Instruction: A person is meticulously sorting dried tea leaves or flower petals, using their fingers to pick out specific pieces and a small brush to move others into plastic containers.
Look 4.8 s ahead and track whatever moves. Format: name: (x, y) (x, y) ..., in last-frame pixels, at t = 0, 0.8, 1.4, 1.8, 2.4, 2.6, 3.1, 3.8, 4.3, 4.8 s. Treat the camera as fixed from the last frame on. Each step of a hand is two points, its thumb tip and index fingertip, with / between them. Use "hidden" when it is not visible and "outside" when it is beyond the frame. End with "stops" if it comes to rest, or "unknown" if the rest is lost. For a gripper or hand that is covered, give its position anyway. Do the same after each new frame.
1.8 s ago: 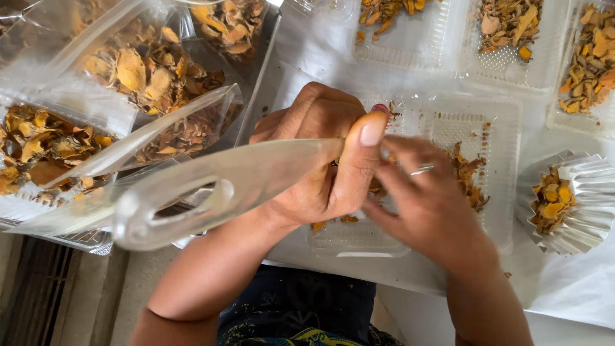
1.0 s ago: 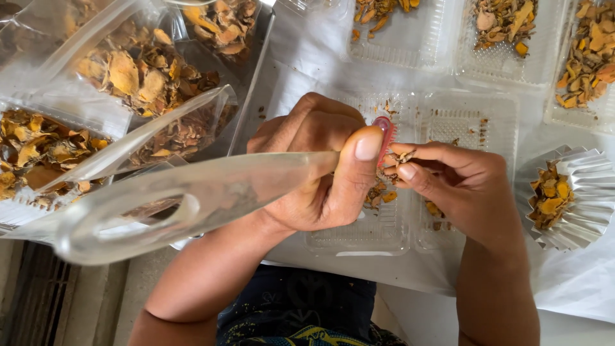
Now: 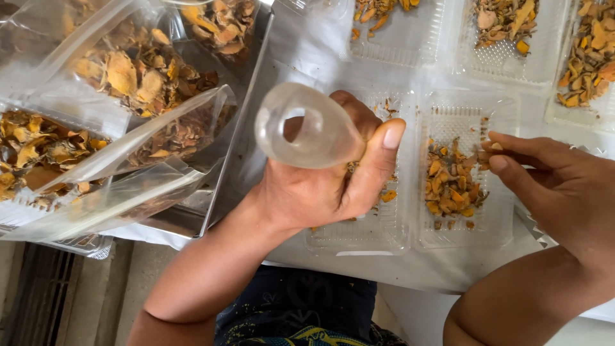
clear-handled brush with pink head: (322, 133) (322, 129) (333, 232) (437, 201) (269, 187) (279, 188) (260, 216) (330, 142) (283, 178) (274, 192)
small dried orange-brown piece: hidden hidden hidden hidden hidden hidden (402, 172) (485, 150) hidden hidden
left hand: (380, 121)/(388, 132) (398, 128)/(345, 163) (416, 164)/(428, 171) (429, 183)/(407, 169) (372, 118)/(364, 126) (373, 121)/(361, 138) (373, 153)/(369, 162) (391, 121)/(348, 162) (365, 122)/(361, 132) (367, 128)/(366, 140)
right hand: (496, 158)/(493, 133) (482, 142)/(481, 124) (428, 160)/(421, 124) (428, 161)/(432, 108) (362, 182)/(378, 149) (362, 178)/(368, 163) (403, 161)/(403, 141) (491, 147)/(491, 135) (345, 196)/(335, 163) (388, 176)/(384, 162)

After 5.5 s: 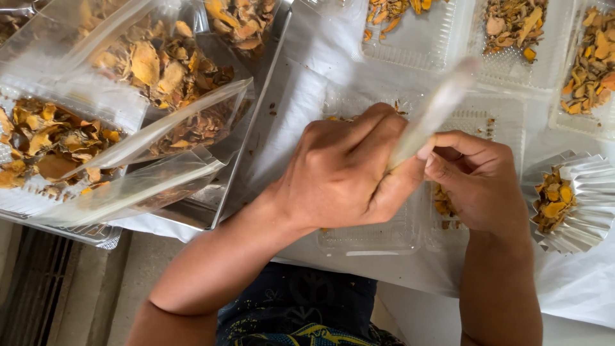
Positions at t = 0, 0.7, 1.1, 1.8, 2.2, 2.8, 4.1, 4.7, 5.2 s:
clear-handled brush with pink head: (423, 130) (412, 94) (399, 90) (345, 145) (432, 142) (330, 203) (302, 204) (306, 190) (369, 190)
left hand: (421, 147)/(413, 114) (411, 120)/(392, 125) (411, 116)/(377, 130) (411, 157)/(406, 156) (412, 156)/(392, 160) (397, 116)/(375, 129) (389, 115)/(381, 123) (396, 110)/(382, 130) (415, 150)/(412, 141)
right hand: (423, 162)/(419, 147) (469, 185)/(470, 170) (380, 199)/(383, 191) (421, 170)/(416, 157) (439, 168)/(441, 146) (434, 177)/(445, 141) (392, 193)/(391, 165) (384, 186)/(386, 161) (415, 164)/(410, 131)

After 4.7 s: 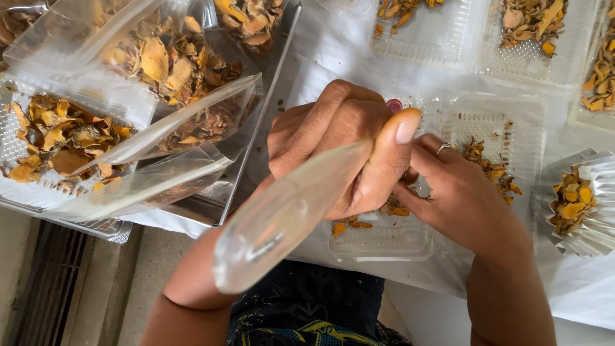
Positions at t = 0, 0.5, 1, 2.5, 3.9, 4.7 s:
clear-handled brush with pink head: (312, 192) (377, 192) (419, 128) (298, 209) (377, 200) (374, 195)
left hand: (406, 112)/(391, 131) (425, 151)/(422, 142) (463, 152)/(395, 131) (457, 151)/(378, 169) (453, 124)/(386, 154) (447, 117)/(385, 154)
right hand: (392, 186)/(395, 161) (424, 164)/(420, 130) (427, 177)/(431, 145) (431, 160)/(434, 137) (385, 200)/(385, 203) (388, 193)/(395, 190)

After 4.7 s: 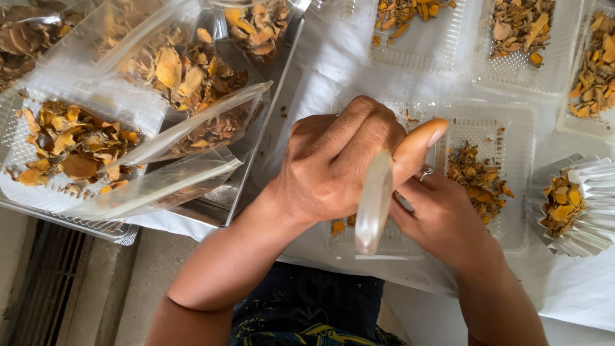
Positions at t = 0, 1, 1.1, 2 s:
clear-handled brush with pink head: (376, 192) (412, 228) (459, 184) (446, 138)
left hand: (443, 119)/(385, 154) (444, 153)/(399, 166) (444, 138)/(393, 153) (403, 116)/(399, 127)
right hand: (387, 194)/(393, 192) (444, 167)/(430, 139) (394, 181)/(359, 154) (383, 192)/(391, 208)

